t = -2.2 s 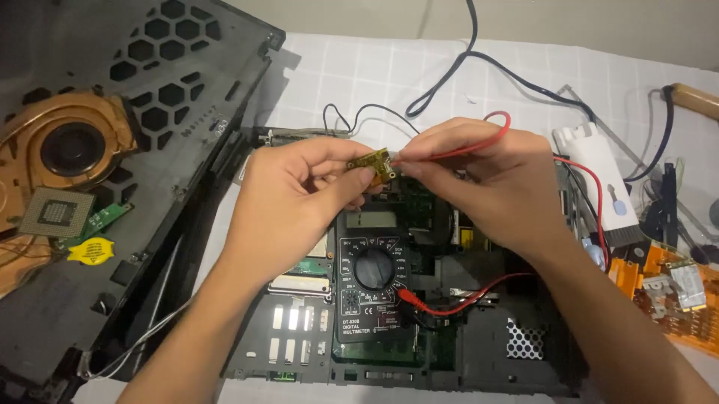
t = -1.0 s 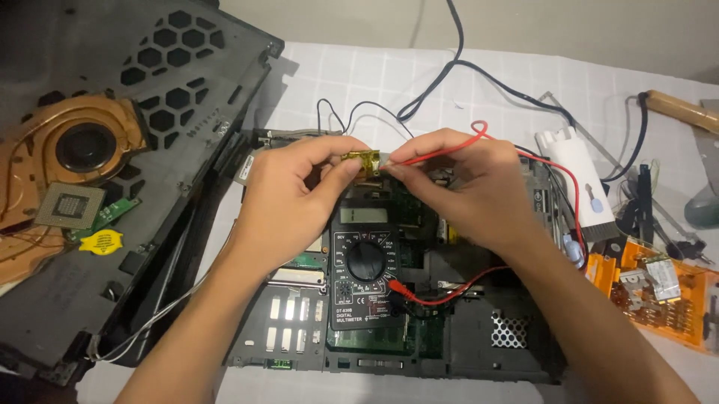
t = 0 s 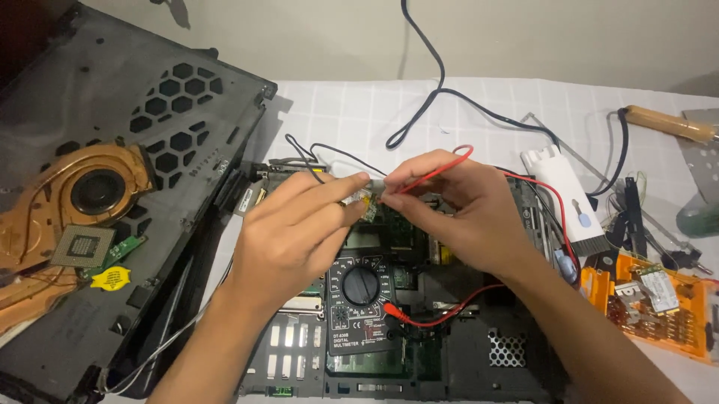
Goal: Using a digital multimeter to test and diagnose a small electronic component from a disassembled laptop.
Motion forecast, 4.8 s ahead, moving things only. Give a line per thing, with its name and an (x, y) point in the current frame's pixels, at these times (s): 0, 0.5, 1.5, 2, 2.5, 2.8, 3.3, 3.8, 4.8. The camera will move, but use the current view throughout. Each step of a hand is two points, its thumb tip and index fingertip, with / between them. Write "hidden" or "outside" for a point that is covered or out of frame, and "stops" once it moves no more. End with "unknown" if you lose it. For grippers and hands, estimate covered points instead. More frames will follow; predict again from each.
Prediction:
small yellow-taped circuit board: (362, 200) (358, 201) (359, 200) (358, 200) (360, 196) (374, 219) (367, 206) (327, 168) (322, 163)
black digital multimeter: (359, 287) (359, 287) (359, 287) (359, 287) (359, 287) (359, 287) (359, 287) (307, 313) (355, 276)
red test probe with lead: (422, 180) (420, 183) (421, 168) (418, 176) (432, 164) (458, 173) (455, 224) (485, 176) (471, 154)
black test probe with lead: hidden hidden hidden hidden hidden hidden (422, 266) (451, 217) (424, 183)
left hand: (352, 200)/(344, 222) (351, 200)/(355, 214) (351, 203)/(360, 212) (347, 202)/(361, 211) (338, 194)/(354, 206) (371, 225)/(370, 218) (358, 212)/(363, 204) (336, 179)/(328, 173) (329, 167)/(321, 165)
right hand: (392, 200)/(388, 186) (386, 201)/(386, 193) (387, 195)/(390, 177) (388, 199)/(388, 178) (400, 183)/(399, 170) (438, 191)/(411, 199) (440, 263)/(403, 266) (454, 224)/(448, 200) (420, 181)/(419, 168)

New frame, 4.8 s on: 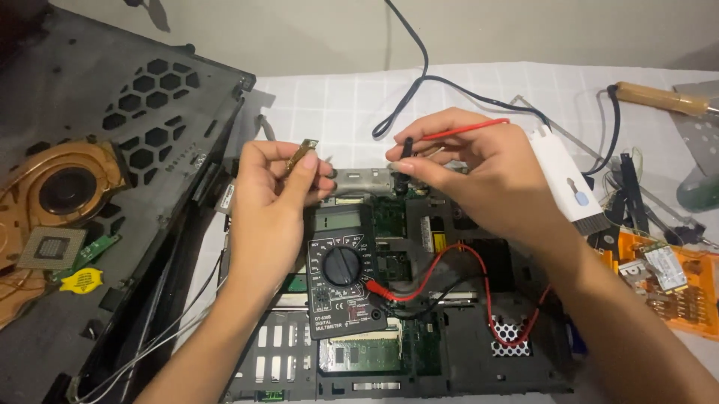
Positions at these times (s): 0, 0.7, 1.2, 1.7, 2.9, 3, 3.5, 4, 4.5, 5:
small yellow-taped circuit board: (301, 154) (308, 160) (320, 216) (332, 284) (340, 273) (340, 274) (342, 277) (347, 277) (347, 277) (259, 245)
red test probe with lead: (447, 134) (447, 151) (499, 174) (411, 253) (402, 256) (402, 256) (399, 266) (404, 268) (405, 272) (479, 181)
black test probe with lead: (403, 166) (403, 178) stops
left hand: (309, 157)/(301, 156) (320, 161)/(310, 160) (308, 222)/(323, 225) (290, 278)/(330, 292) (308, 279)/(345, 278) (312, 285)/(346, 291) (334, 296)/(347, 299) (342, 298)/(349, 302) (336, 299)/(344, 303) (266, 246)/(273, 247)
right hand: (398, 164)/(398, 151) (392, 193)/(396, 184) (469, 183)/(437, 206) (384, 263)/(364, 268) (384, 271)/(370, 265) (383, 271)/(372, 269) (383, 273)/(374, 264) (384, 277)/(377, 265) (386, 277)/(377, 266) (460, 194)/(446, 184)

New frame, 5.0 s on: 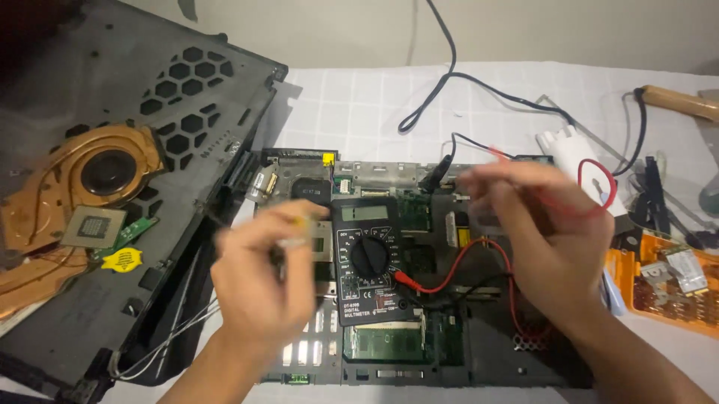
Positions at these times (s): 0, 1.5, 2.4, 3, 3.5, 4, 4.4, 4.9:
small yellow-taped circuit board: (297, 230) (282, 182) (270, 175) (283, 177) (273, 175) (257, 180) (266, 185) (274, 218)
black digital multimeter: (367, 260) (343, 201) (322, 206) (326, 213) (325, 211) (322, 216) (325, 224) (333, 262)
red test probe with lead: (519, 175) (486, 239) (495, 210) (488, 219) (491, 215) (496, 212) (479, 221) (483, 225)
black test probe with lead: (436, 175) (454, 232) (458, 221) (452, 228) (455, 220) (464, 225) (451, 233) (450, 236)
left hand: (302, 232)/(310, 233) (390, 264)/(315, 150) (369, 262)/(294, 150) (376, 272)/(303, 160) (371, 275)/(294, 151) (360, 270)/(283, 150) (371, 287)/(293, 151) (380, 331)/(304, 183)
right hand: (498, 187)/(484, 177) (451, 252)/(434, 251) (453, 226)/(445, 218) (450, 241)/(444, 229) (452, 232)/(460, 240) (462, 229)/(457, 213) (451, 243)/(444, 228) (449, 245)/(456, 241)

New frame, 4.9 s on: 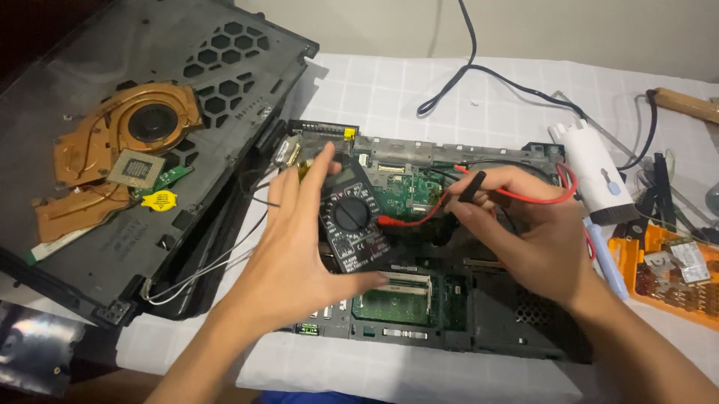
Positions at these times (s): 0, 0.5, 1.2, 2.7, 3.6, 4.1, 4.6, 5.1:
small yellow-taped circuit board: (303, 169) (329, 205) (272, 198) (326, 223) (267, 171) (268, 168) (273, 173) (272, 173)
black digital multimeter: (352, 218) (379, 261) (379, 266) (381, 268) (335, 190) (337, 176) stops
red test probe with lead: (494, 189) (501, 179) (503, 176) (498, 180) (509, 175) (511, 175) (469, 201) (444, 217)
black test probe with lead: (462, 202) (471, 194) (472, 188) (463, 192) (474, 186) (473, 189) (436, 209) (413, 222)
left hand: (392, 281)/(332, 143) (410, 327)/(368, 179) (318, 237)/(309, 183) (398, 350)/(344, 194) (365, 244)/(279, 138) (344, 229)/(281, 139) (343, 233)/(285, 143) (341, 231)/(285, 144)
right hand: (461, 207)/(468, 204) (473, 198)/(475, 191) (471, 194)/(470, 191) (464, 199)/(463, 187) (474, 189)/(472, 182) (474, 190)/(473, 195) (432, 225)/(433, 213) (406, 233)/(400, 229)

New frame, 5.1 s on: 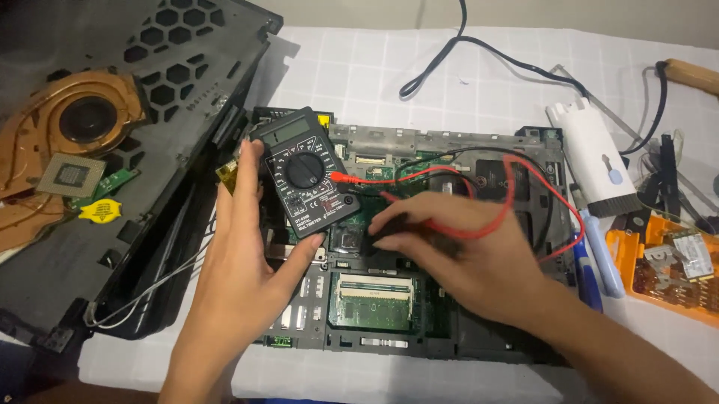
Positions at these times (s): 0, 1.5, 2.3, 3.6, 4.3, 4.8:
small yellow-taped circuit board: (228, 175) (232, 176) (236, 178) (237, 182) (242, 181) (243, 181)
black digital multimeter: (306, 173) (303, 176) (303, 176) (311, 181) (319, 179) (321, 178)
red test probe with lead: (425, 221) (394, 244) (402, 235) (478, 225) (535, 173) (524, 193)
black test probe with lead: (390, 228) (359, 258) (370, 244) (433, 237) (517, 203) (499, 216)
left hand: (313, 236)/(241, 140) (314, 238)/(247, 144) (314, 238)/(252, 143) (318, 241)/(252, 149) (323, 241)/(258, 147) (321, 244)/(258, 150)
right hand: (383, 241)/(376, 235) (372, 272)/(357, 252) (367, 256)/(358, 243) (425, 247)/(420, 236) (513, 204)/(507, 197) (494, 227)/(487, 220)

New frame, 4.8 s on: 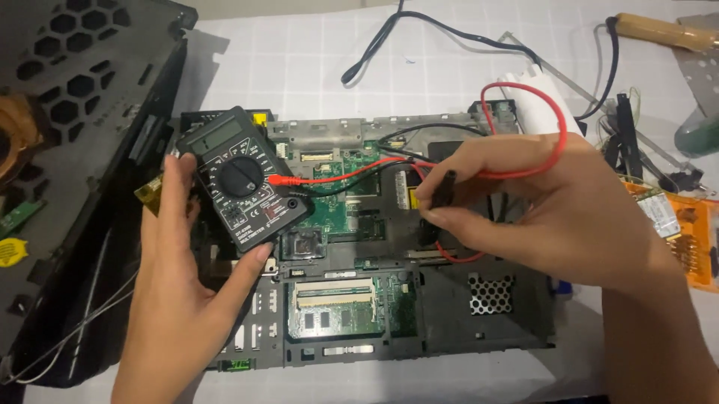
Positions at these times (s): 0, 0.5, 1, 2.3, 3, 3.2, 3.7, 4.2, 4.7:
small yellow-taped circuit board: (151, 194) (151, 194) (154, 193) (339, 170) (354, 188) (353, 187) (358, 193) stops
black digital multimeter: (243, 180) (246, 180) (250, 180) (211, 176) stops
red test probe with lead: (463, 172) (461, 210) (456, 235) (442, 147) (428, 175) (430, 178) (427, 176) (432, 181) (434, 180)
black test probe with lead: (439, 200) (436, 238) (439, 264) (392, 191) (397, 210) (398, 209) (404, 211) (409, 215) (410, 213)
left hand: (260, 251)/(164, 156) (261, 254)/(168, 157) (264, 254)/(176, 157) (354, 186)/(369, 157) (363, 200)/(365, 202) (366, 197)/(361, 201) (370, 206)/(360, 211) stops
right hand: (435, 213)/(427, 206) (433, 264)/(423, 251) (444, 280)/(436, 280) (419, 158)/(396, 149) (407, 182)/(394, 175) (408, 181)/(393, 182) (401, 190)/(402, 174) (402, 191)/(406, 185) (407, 194)/(410, 185)

